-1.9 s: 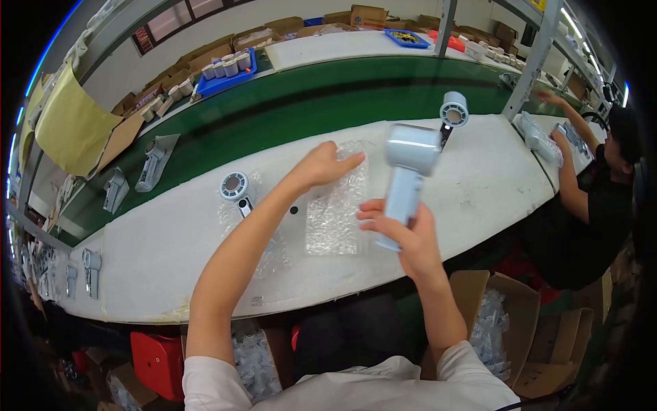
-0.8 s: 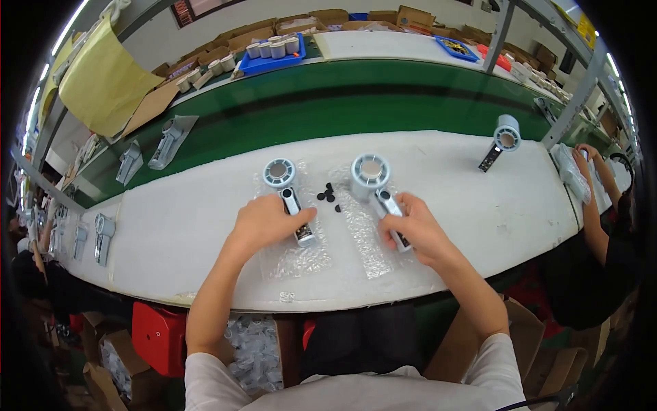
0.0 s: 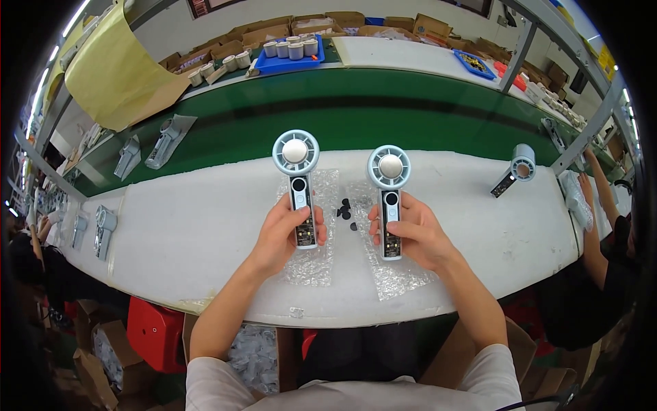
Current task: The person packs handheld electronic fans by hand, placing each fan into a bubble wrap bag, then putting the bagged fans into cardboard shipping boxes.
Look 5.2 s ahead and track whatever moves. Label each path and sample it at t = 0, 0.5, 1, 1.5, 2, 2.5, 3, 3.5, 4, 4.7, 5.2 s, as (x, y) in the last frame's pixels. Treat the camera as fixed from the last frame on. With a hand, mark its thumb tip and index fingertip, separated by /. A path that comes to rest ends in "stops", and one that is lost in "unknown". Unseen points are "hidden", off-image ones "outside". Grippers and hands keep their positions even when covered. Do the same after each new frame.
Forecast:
light blue handheld fan: (299, 185) (306, 191) (300, 190) (300, 190) (297, 190) (295, 189) (297, 193) (297, 202) (229, 220) (149, 404) (237, 280)
light blue handheld fan: (390, 197) (387, 202) (388, 201) (389, 201) (389, 203) (388, 205) (387, 206) (394, 209) (474, 217) (537, 378) (427, 262)
left hand: (305, 211)/(315, 197) (312, 215)/(319, 201) (312, 215)/(311, 200) (311, 215)/(311, 201) (308, 213)/(309, 200) (305, 213)/(312, 198) (309, 216)/(312, 204) (303, 211)/(310, 196) (232, 233)/(251, 218) outside/(145, 391) (224, 293)/(258, 264)
right hand: (388, 229)/(379, 199) (385, 235)/(378, 201) (389, 234)/(381, 200) (389, 236)/(379, 200) (388, 236)/(380, 201) (387, 239)/(380, 205) (388, 238)/(380, 205) (403, 216)/(385, 201) (507, 214)/(457, 242) outside/(523, 381) (437, 280)/(410, 251)

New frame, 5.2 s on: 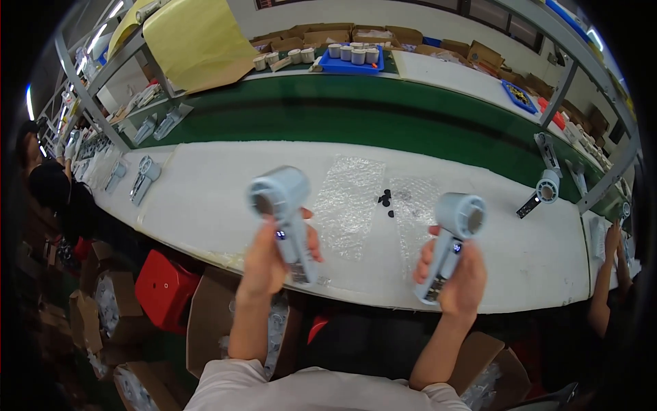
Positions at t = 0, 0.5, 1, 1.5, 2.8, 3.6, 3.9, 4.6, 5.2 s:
light blue handheld fan: (285, 219) (337, 222) (342, 195) (349, 128) hidden hidden hidden (263, 111) (263, 111)
light blue handheld fan: (453, 241) (437, 243) (438, 208) (442, 170) hidden hidden hidden (360, 115) (360, 115)
clear bubble wrap bag: (347, 208) (347, 208) (345, 206) (348, 125) hidden hidden hidden (266, 114) (266, 114)
clear bubble wrap bag: (419, 226) (419, 226) (425, 220) (434, 179) hidden hidden hidden (363, 120) (363, 120)
light blue handheld fan: hidden hidden hidden hidden hidden hidden hidden (179, 283) (397, 204)
light blue handheld fan: hidden hidden hidden hidden hidden hidden hidden (245, 298) (450, 198)
clear bubble wrap bag: hidden hidden hidden hidden hidden hidden hidden (182, 286) (393, 212)
clear bubble wrap bag: hidden hidden hidden hidden hidden hidden hidden (248, 304) (449, 201)
left hand: (267, 231)/(303, 215) (341, 253)/(349, 226) (338, 225)/(327, 197) (335, 159)/(337, 133) (276, 366)/(270, 368) (293, 362)/(273, 353) (273, 361)/(255, 354) (241, 344)/(184, 293) (363, 245)/(377, 224)
right hand: (460, 258)/(439, 230) (423, 272)/(415, 235) (421, 247)/(437, 217) (442, 209)/(445, 181) (255, 268)/(229, 240) (259, 267)/(231, 239) (252, 263)/(225, 238) (239, 346)/(242, 278) (457, 213)/(464, 198)

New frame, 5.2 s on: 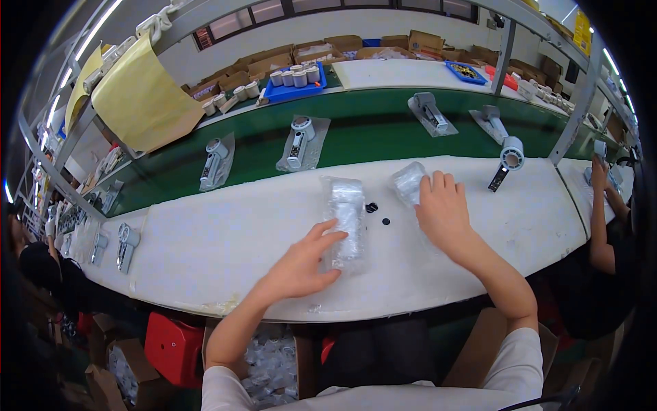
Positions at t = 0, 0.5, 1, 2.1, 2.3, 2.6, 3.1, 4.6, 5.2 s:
light blue handheld fan: (347, 216) (330, 210) (330, 213) (369, 194) (369, 201) (366, 197) (366, 197) (385, 183) (402, 178)
light blue handheld fan: (416, 190) (444, 201) (444, 201) (444, 201) (444, 201) (444, 201) (443, 198) (447, 171) (457, 185)
clear bubble wrap bag: (346, 224) (332, 212) (335, 210) (367, 217) (372, 211) (423, 193) stops
clear bubble wrap bag: (416, 193) (448, 207) (448, 207) (448, 207) (448, 207) (448, 207) (448, 206) (440, 198) (440, 198)
left hand: (330, 263)/(338, 239) (312, 185)/(313, 186) (302, 188)/(304, 188) (317, 189)/(320, 182) (326, 191)/(329, 185) (318, 179)/(318, 172) (424, 168)/(421, 167) (381, 208)/(368, 211) (397, 205)/(398, 197)
right hand: (418, 205)/(420, 187) (358, 262)/(359, 247) (360, 252)/(365, 225) (386, 233)/(375, 219) (386, 239)/(375, 224) (394, 266)/(388, 241) (470, 239)/(472, 228) (462, 192)/(459, 182) (465, 198)/(457, 180)

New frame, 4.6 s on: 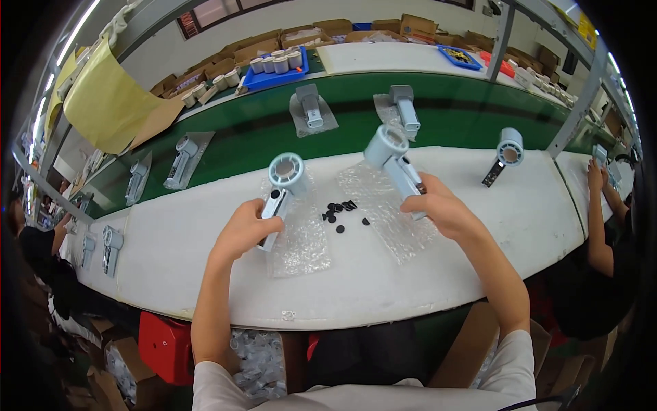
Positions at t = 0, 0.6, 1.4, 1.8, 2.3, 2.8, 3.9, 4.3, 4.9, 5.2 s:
light blue handheld fan: (279, 195) (291, 191) (297, 189) (303, 190) (307, 190) (309, 187) (315, 186) stops
light blue handheld fan: (397, 167) (401, 181) (399, 188) stops
left hand: (284, 221)/(275, 223) (295, 221)/(306, 208) (303, 216)/(308, 200) (309, 217)/(313, 201) (313, 217)/(315, 201) (316, 214)/(318, 200) (319, 214)/(323, 200) stops
right hand: (399, 202)/(402, 185) (397, 212)/(394, 184) (396, 218)/(394, 191) (400, 217)/(396, 190) stops

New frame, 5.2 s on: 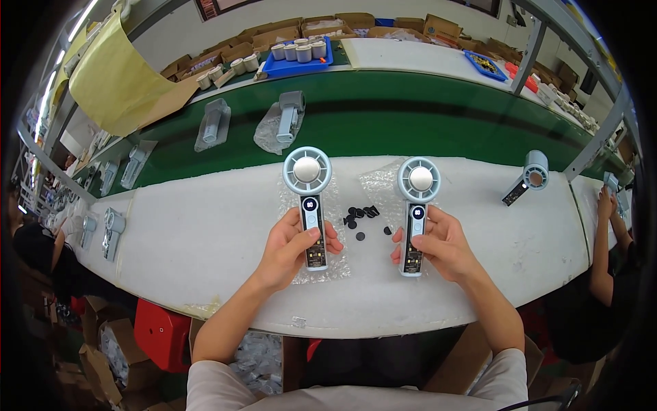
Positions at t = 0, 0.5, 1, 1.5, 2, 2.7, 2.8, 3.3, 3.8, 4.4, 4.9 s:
light blue handheld fan: (310, 203) (308, 207) (276, 225) (143, 370) (178, 276) (292, 232) (293, 230) (302, 218) (312, 206) (329, 103) (322, 105)
light blue handheld fan: (419, 211) (422, 211) (489, 218) (571, 360) (556, 298) (459, 239) (462, 236) (465, 213) (435, 192) (428, 98) (417, 104)
clear bubble wrap bag: (316, 226) (316, 226) (316, 226) (316, 226) (316, 226) (316, 226) (316, 226) (316, 226) (316, 226) (311, 87) (311, 106)
clear bubble wrap bag: (398, 213) (398, 213) (398, 213) (398, 213) (398, 213) (398, 213) (398, 213) (398, 213) (398, 213) (414, 106) (409, 105)
left hand: (317, 232)/(321, 216) (317, 236)/(316, 203) (240, 238)/(303, 234) (130, 405)/(151, 367) (161, 311)/(201, 272) (315, 263)/(312, 222) (317, 263)/(314, 222) (321, 254)/(320, 215) (321, 232)/(311, 209) (316, 125)/(316, 100) (320, 129)/(305, 120)

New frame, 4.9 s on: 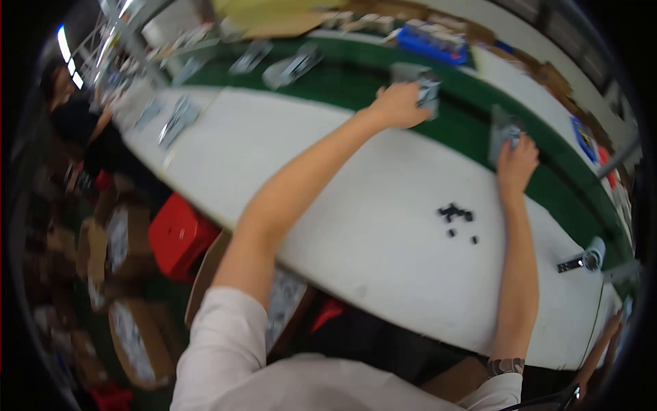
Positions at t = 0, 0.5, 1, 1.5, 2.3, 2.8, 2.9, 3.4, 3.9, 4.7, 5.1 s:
light blue handheld fan: (423, 92) (328, 67) stops
light blue handheld fan: (511, 136) (445, 93) stops
clear bubble wrap bag: (414, 87) (328, 68) stops
clear bubble wrap bag: (505, 134) (439, 97) stops
light blue fan in bubble wrap bag: hidden hidden hidden (247, 319) (225, 298) (215, 260) (254, 237) (435, 195) (437, 155) (418, 165) (418, 165)
light blue handheld fan: hidden hidden hidden hidden hidden (255, 247) (310, 235) (482, 232) (482, 254) (500, 250) (508, 279)
clear bubble wrap bag: hidden hidden hidden hidden hidden (260, 250) (315, 240) (484, 233) (482, 257) (500, 250) (491, 228)
left hand: (415, 113)/(402, 98) (225, 318)/(225, 318) (275, 340)/(271, 343) (260, 315)/(260, 316) (218, 296)/(228, 287) (209, 263)/(227, 226) (248, 241)/(276, 207) (440, 203)/(439, 181) (451, 157)/(444, 154) (458, 203)/(466, 198) (472, 189)/(474, 188)
right hand: (501, 139)/(512, 129) (284, 259)/(263, 231) (285, 249)/(265, 210) (285, 253)/(267, 210) (280, 248)/(265, 207) (300, 321)/(290, 311) (341, 304)/(339, 283) (481, 276)/(482, 264) (487, 298)/(483, 292) (492, 292)/(500, 284) (505, 320)/(512, 315)

